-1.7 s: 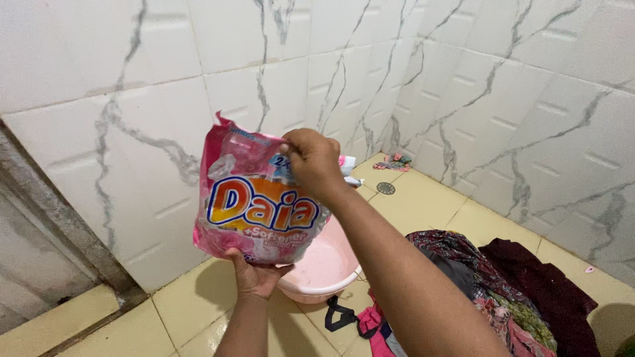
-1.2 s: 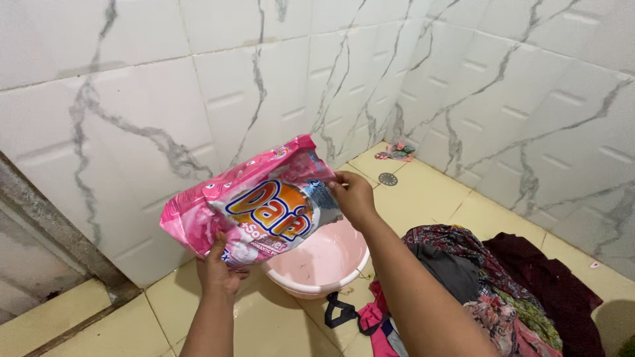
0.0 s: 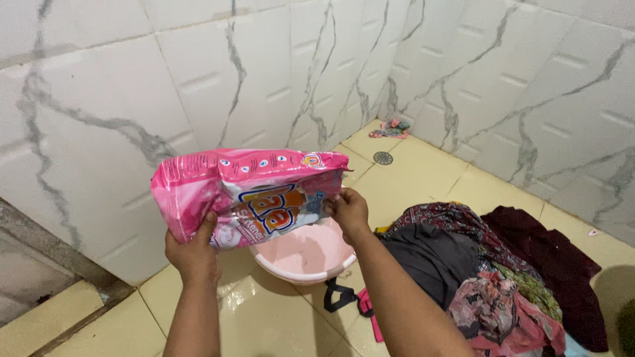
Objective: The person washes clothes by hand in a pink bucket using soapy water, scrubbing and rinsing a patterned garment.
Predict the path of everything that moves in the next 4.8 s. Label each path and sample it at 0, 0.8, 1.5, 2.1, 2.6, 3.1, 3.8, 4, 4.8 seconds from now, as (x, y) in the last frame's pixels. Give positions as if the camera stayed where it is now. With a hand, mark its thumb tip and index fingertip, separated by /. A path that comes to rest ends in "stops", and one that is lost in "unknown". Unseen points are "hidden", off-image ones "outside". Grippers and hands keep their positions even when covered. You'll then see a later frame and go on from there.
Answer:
pink Daia detergent bag: (250, 200) (250, 202) (249, 203) (252, 205) (242, 200) (202, 230) (141, 264) stops
pink plastic basin: (306, 254) (306, 254) (306, 254) (306, 254) (306, 254) (306, 254) (306, 254) (224, 224) (324, 263)
left hand: (210, 214)/(188, 212) (212, 216)/(188, 213) (208, 221)/(191, 219) (210, 226)/(193, 225) (203, 229)/(189, 224) (165, 272)/(200, 257) (148, 256)/(163, 254) (244, 244)/(236, 233) (323, 309)/(319, 323)
right hand: (334, 194)/(330, 193) (334, 196)/(328, 195) (331, 194)/(325, 195) (335, 195)/(329, 198) (320, 176)/(313, 172) (226, 194)/(211, 184) (185, 234)/(184, 212) (259, 242)/(264, 222) (329, 304)/(336, 297)

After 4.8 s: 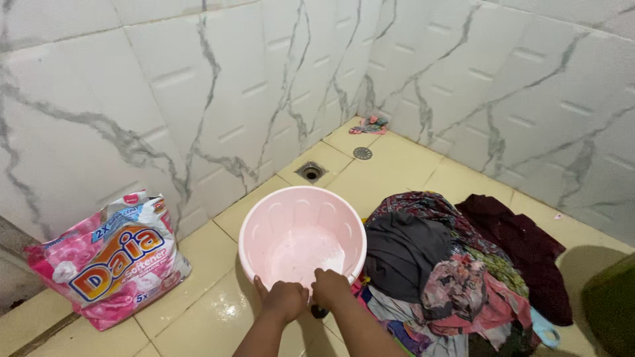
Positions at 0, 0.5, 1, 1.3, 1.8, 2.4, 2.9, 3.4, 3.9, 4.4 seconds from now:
pink plastic basin: (303, 241) (312, 262) (300, 261) stops
pink floral patterned garment: (468, 293) (468, 293) (468, 293) (468, 293) (474, 290) (470, 253) (402, 168) (314, 273) (318, 267) (309, 267)
dark gray garment: (407, 253) (407, 253) (407, 253) (407, 253) (407, 253) (402, 238) (389, 255) (395, 251) (400, 227) (399, 236)
left hand: (305, 288)/(302, 302) (315, 315)/(310, 295) (365, 254)/(362, 227) (382, 243)/(379, 219) (393, 251)/(394, 229) (419, 256)/(423, 230) (385, 188)/(375, 178) (295, 255)/(296, 244) (300, 252)/(300, 241) (281, 286)/(282, 280)
right hand: (312, 286)/(319, 280) (321, 312)/(324, 293) (384, 245)/(393, 224) (416, 246)/(426, 228) (442, 267)/(452, 262) (449, 237)/(450, 238) (420, 170)/(419, 172) (357, 275)/(354, 264) (412, 184)/(430, 178) (336, 305)/(340, 299)

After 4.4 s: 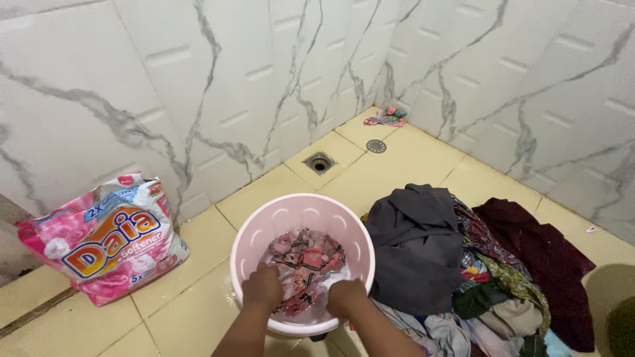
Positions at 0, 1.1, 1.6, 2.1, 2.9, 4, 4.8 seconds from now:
pink floral patterned garment: (306, 266) (300, 265) (300, 260) (299, 268) (306, 260) (314, 291) (308, 287)
left hand: (275, 283)/(277, 276) (292, 275)/(295, 266) (297, 284)/(298, 275) (300, 275)/(308, 268) (319, 226)/(323, 222) (286, 318)/(291, 304) (293, 277)/(299, 273)
right hand: (333, 307)/(339, 301) (308, 290)/(311, 269) (313, 287)/(315, 276) (313, 304)/(312, 291) (309, 249)/(317, 239) (296, 325)/(303, 310) (306, 286)/(304, 287)

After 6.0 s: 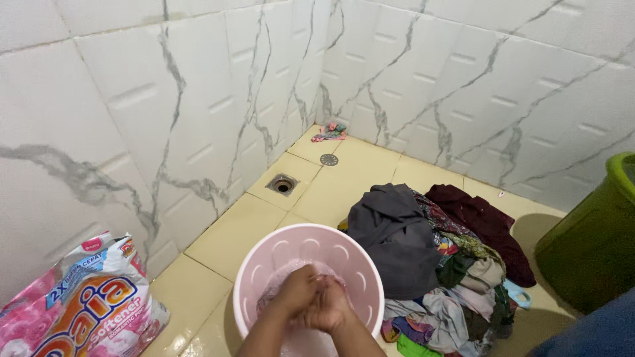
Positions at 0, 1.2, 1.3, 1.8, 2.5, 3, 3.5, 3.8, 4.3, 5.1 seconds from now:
pink floral patterned garment: (316, 293) (315, 295) (316, 284) (304, 283) (321, 279) (323, 283) (314, 275) (316, 266) (312, 261) (319, 287)
left hand: (321, 279)/(318, 281) (341, 248)/(344, 247) (320, 237)/(314, 248) (370, 258)/(359, 266) (318, 236)/(316, 250) (314, 240)/(322, 232) (311, 231)/(317, 220) (299, 246)/(300, 241) (290, 219)/(293, 212) (314, 217)/(316, 233)
right hand: (324, 276)/(296, 291) (332, 232)/(311, 241) (336, 229)/(315, 240) (340, 237)/(327, 244) (336, 230)/(318, 245) (345, 223)/(309, 236) (324, 248)/(327, 246) (330, 231)/(335, 232) (328, 240)/(327, 236) (326, 227)/(314, 241)

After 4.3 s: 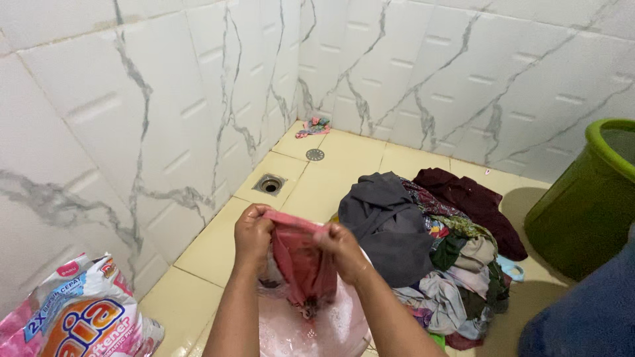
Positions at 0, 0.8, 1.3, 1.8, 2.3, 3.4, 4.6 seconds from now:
pink floral patterned garment: (300, 260) (309, 286) (318, 275) (322, 282) (316, 270) (317, 290) (307, 298)
left hand: (272, 219)/(275, 212) (297, 215)/(301, 231) (296, 216)/(299, 236) (321, 243)/(322, 235) (294, 233)/(300, 233) (316, 245)/(316, 236) (293, 224)/(296, 249)
right hand: (314, 237)/(313, 233) (312, 224)/(301, 239) (345, 229)/(335, 235) (333, 241)/(334, 239) (354, 216)/(350, 228) (333, 212)/(324, 233) (319, 235)/(313, 252)

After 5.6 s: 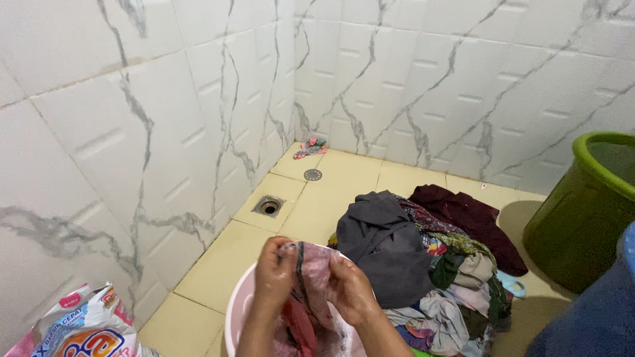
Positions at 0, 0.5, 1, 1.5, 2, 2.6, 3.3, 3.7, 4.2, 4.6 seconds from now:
pink floral patterned garment: (310, 293) (311, 303) (314, 303) (321, 298) (318, 283) (316, 277) (314, 269) (331, 289) (315, 269) (312, 280)
left hand: (293, 249)/(294, 249) (313, 216)/(306, 242) (298, 242)/(288, 243) (319, 255)/(318, 255) (308, 247)/(312, 247) (282, 248)/(292, 241) (237, 230)/(244, 222) (315, 267)/(320, 297) (230, 262)/(238, 258) (267, 241)/(276, 237)
right hand: (334, 257)/(326, 258) (324, 227)/(299, 244) (328, 241)/(323, 243) (337, 247)/(331, 248) (319, 250)/(316, 254) (351, 241)/(342, 242) (357, 235)/(341, 248) (350, 240)/(338, 241) (389, 239)/(380, 233) (342, 271)/(340, 253)

